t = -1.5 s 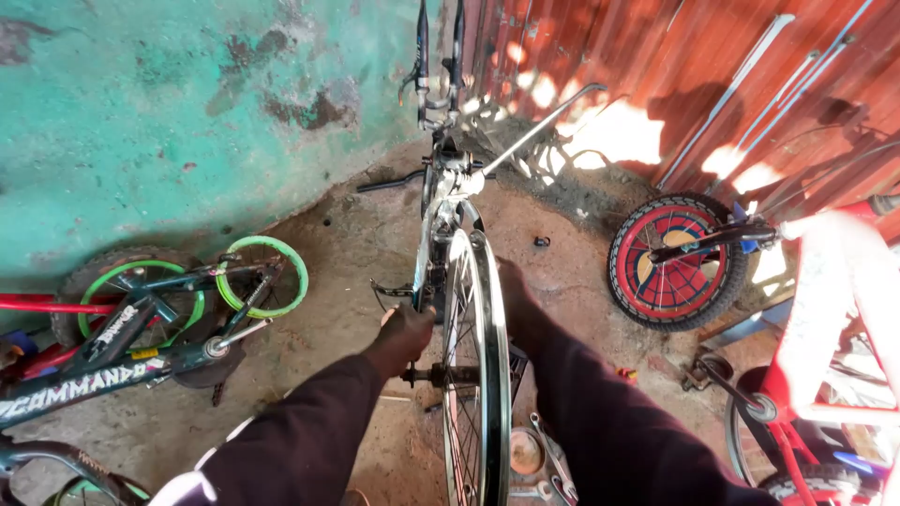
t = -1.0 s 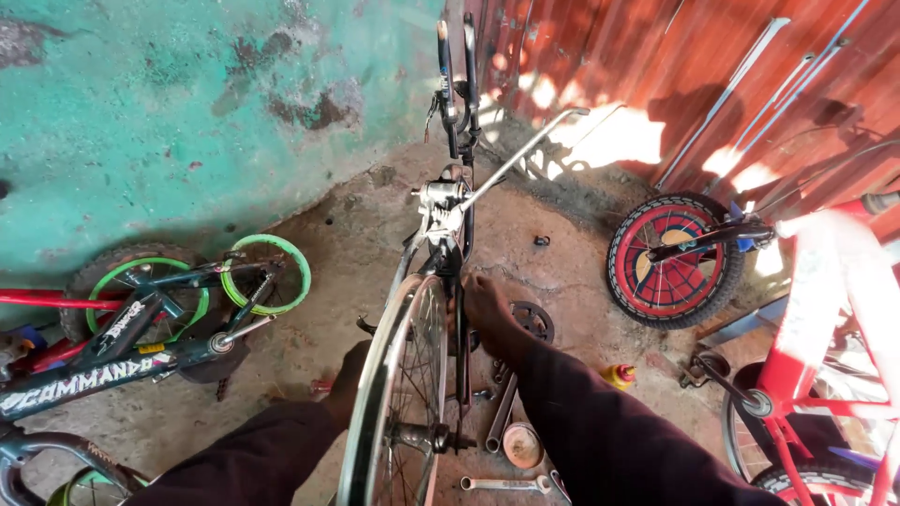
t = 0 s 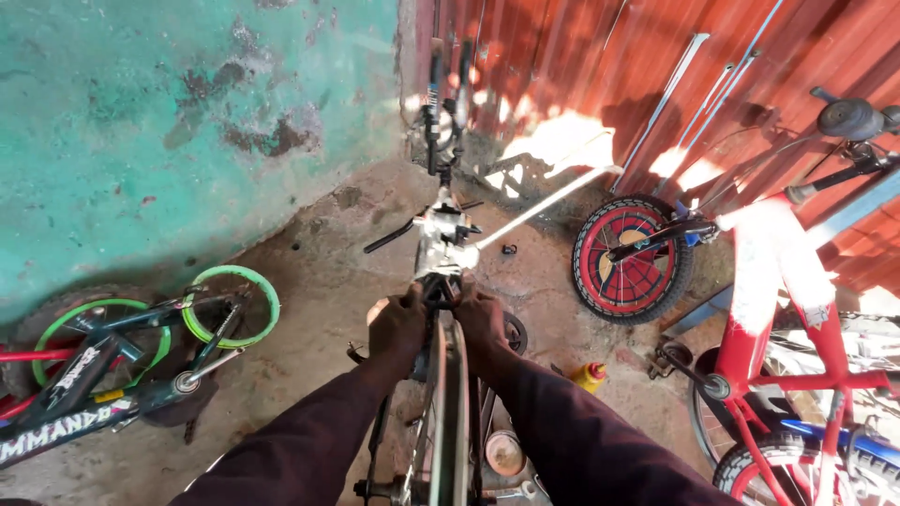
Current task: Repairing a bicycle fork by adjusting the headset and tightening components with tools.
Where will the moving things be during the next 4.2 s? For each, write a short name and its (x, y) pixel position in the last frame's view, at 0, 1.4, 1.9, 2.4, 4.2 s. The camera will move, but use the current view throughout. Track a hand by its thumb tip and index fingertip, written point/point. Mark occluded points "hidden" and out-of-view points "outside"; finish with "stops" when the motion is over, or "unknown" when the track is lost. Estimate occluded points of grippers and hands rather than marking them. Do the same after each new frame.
black and blue bicycle with bare silver rim: (442, 281) (470, 251) (472, 241) (447, 261) (437, 262)
left hand: (422, 303)/(407, 299) (551, 240)/(537, 233) (494, 292)/(483, 276) (380, 320)/(396, 305) (411, 294)/(400, 309)
right hand: (466, 280)/(454, 306) (484, 220)/(472, 245) (477, 229)/(457, 233) (454, 250)/(442, 267) (488, 228)/(461, 244)

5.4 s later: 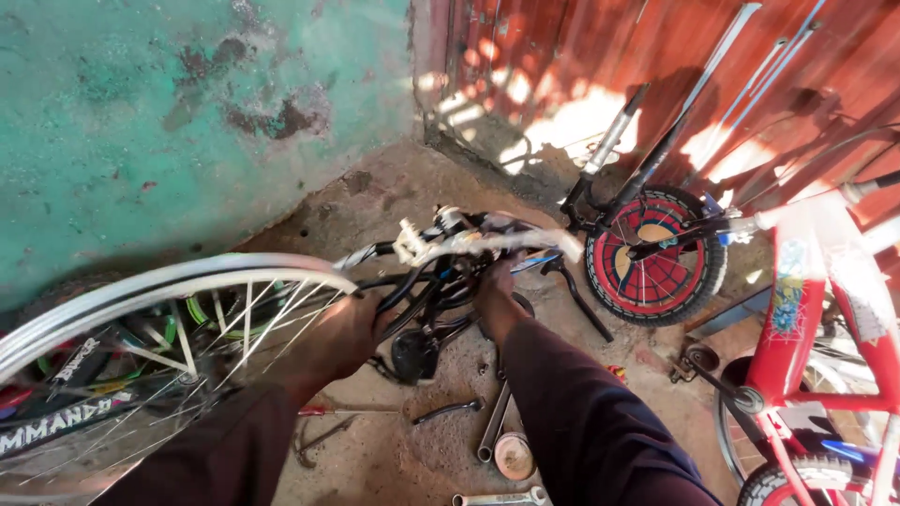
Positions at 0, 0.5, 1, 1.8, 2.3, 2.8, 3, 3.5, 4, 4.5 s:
black and blue bicycle with bare silver rim: (422, 281) (421, 260) (416, 266) stops
black crank arm: (447, 410) (447, 410) (447, 410) (456, 401) (446, 418) (455, 413) (446, 418) (445, 395) (443, 359) (439, 298)
left hand: (391, 318)/(377, 317) (399, 290)/(387, 280) (477, 344)/(460, 358) (429, 387)/(431, 395) (415, 391)/(424, 407) (427, 398)/(436, 404) (425, 399)/(436, 402) (399, 410)/(410, 421) (396, 414)/(408, 412) (447, 287)/(441, 276)
right hand: (508, 264)/(499, 267) (500, 250)/(500, 258) (522, 324)/(514, 319) (470, 393)/(473, 383) (461, 366)/(463, 370) (507, 336)/(501, 345) (446, 379)/(459, 379) (448, 419)/(464, 407) (441, 386)/(447, 400) (501, 266)/(512, 257)

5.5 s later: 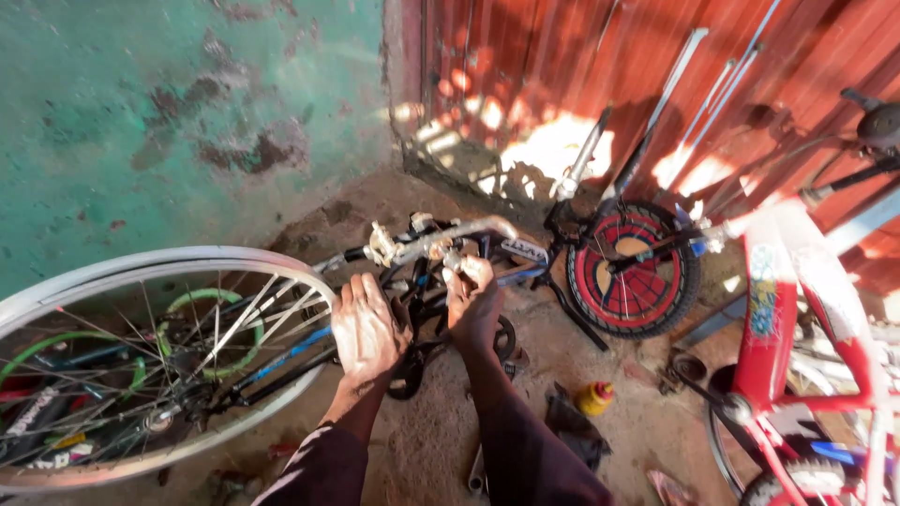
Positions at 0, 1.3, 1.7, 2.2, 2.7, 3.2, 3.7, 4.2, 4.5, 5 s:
black and blue bicycle with bare silver rim: (401, 288) (416, 276) stops
black crank arm: (398, 312) (497, 312) (534, 349) (717, 469) outside (717, 479) (428, 349) (409, 421) (407, 433) (415, 438)
jar of red grease: hidden hidden hidden outside outside outside (513, 381) (442, 419) (446, 421) (448, 423)
left hand: (398, 304)/(367, 279) (511, 323)/(504, 324) (547, 365)/(547, 360) (711, 490)/(692, 477) outside (716, 503)/(705, 493) (439, 366)/(435, 375) (415, 430)/(411, 434) (411, 438)/(410, 442) (417, 446)/(417, 453)
right hand: (453, 272)/(465, 264) (620, 347)/(595, 307) (701, 431)/(674, 396) outside outside outside (529, 415)/(497, 348) (429, 443)/(447, 391) (450, 453)/(452, 419) (447, 456)/(454, 426)

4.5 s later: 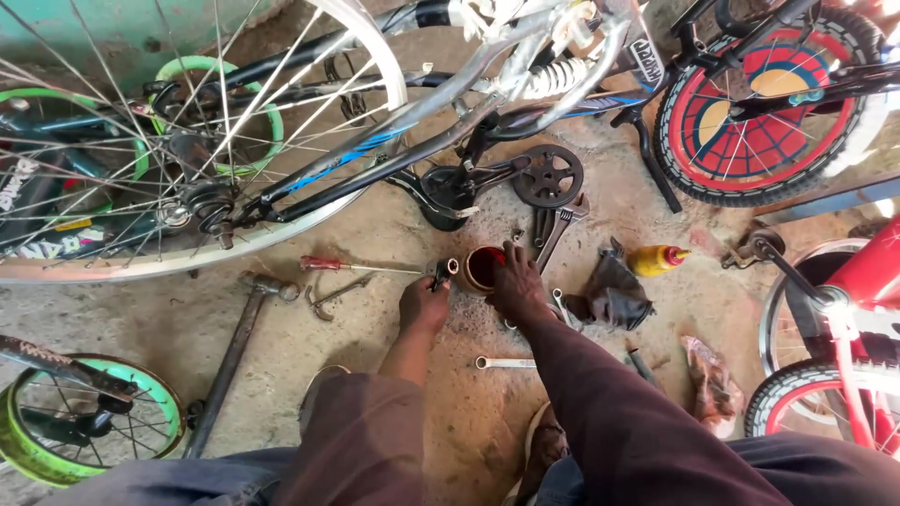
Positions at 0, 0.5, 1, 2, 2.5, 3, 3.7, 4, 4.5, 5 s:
black crank arm: (442, 275) (451, 284) (567, 219) (573, 127) (571, 126) (538, 123) (529, 129) (520, 135) (512, 211) (521, 130)
left hand: (446, 283)/(443, 285) (454, 293)/(451, 298) (573, 223)/(572, 242) (590, 138)/(577, 198) (582, 118)/(568, 171) (556, 166)/(534, 138) (538, 163)/(518, 161) (510, 148)/(507, 151) (558, 220)/(525, 190) (532, 160)/(509, 148)
right hand: (488, 304)/(494, 270) (483, 306)/(495, 277) (666, 156)/(654, 129) (680, 134)/(657, 102) (700, 126)/(662, 90) (697, 143)/(650, 79) (646, 160)/(613, 118) (619, 178)/(607, 156) (649, 148)/(599, 105) (808, 81)/(669, 88)

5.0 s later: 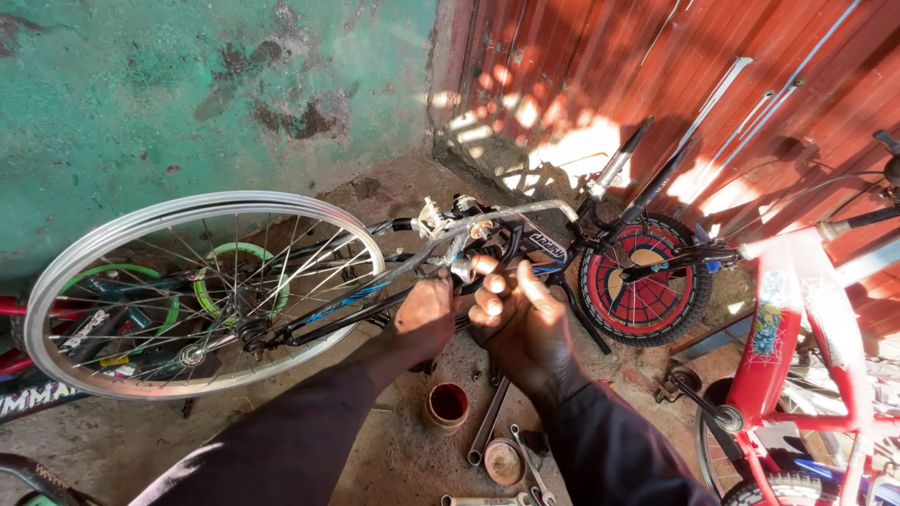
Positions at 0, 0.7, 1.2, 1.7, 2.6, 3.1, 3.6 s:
black crank arm: (453, 288) (445, 341) (488, 292) (483, 258) stops
left hand: (460, 306)/(447, 299) (451, 308)/(440, 320) (468, 285)/(460, 279) (419, 289)/(396, 257) (421, 317)/(400, 279) (416, 313)/(402, 277) (418, 324)/(400, 286)
right hand: (522, 262)/(480, 264) (479, 320)/(461, 284) (495, 275)/(481, 294) (484, 252)/(484, 256) (468, 251)/(475, 255) (460, 247)/(455, 265) (485, 249)/(510, 244)

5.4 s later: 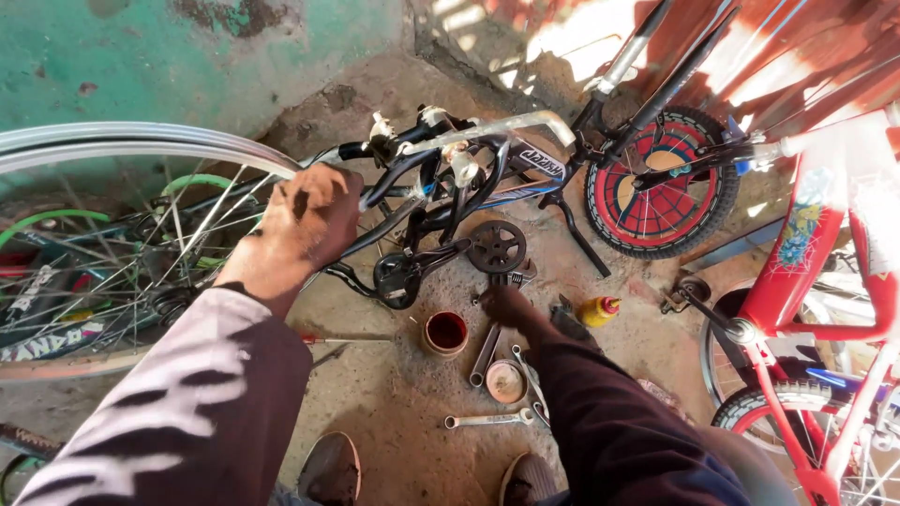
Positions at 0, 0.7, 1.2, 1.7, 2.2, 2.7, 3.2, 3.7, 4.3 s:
small metal bolt: (475, 298) (475, 298) (478, 302) (454, 318) hidden hidden hidden hidden hidden
left hand: (382, 247)/(360, 230) (430, 314)/(409, 296) (399, 328)/(406, 301) (423, 306)/(407, 287) (423, 302)/(406, 284) (424, 310)/(408, 286) (422, 307)/(403, 288) (415, 312)/(395, 294) (357, 166)/(346, 185)
right hand: (485, 305)/(485, 301) (474, 316)/(482, 321) (484, 301)/(480, 307) (450, 318)/(458, 311) (436, 330)/(448, 328) (433, 333)/(446, 330) (437, 333)/(453, 335) (429, 329)/(446, 332) (500, 226)/(516, 226)

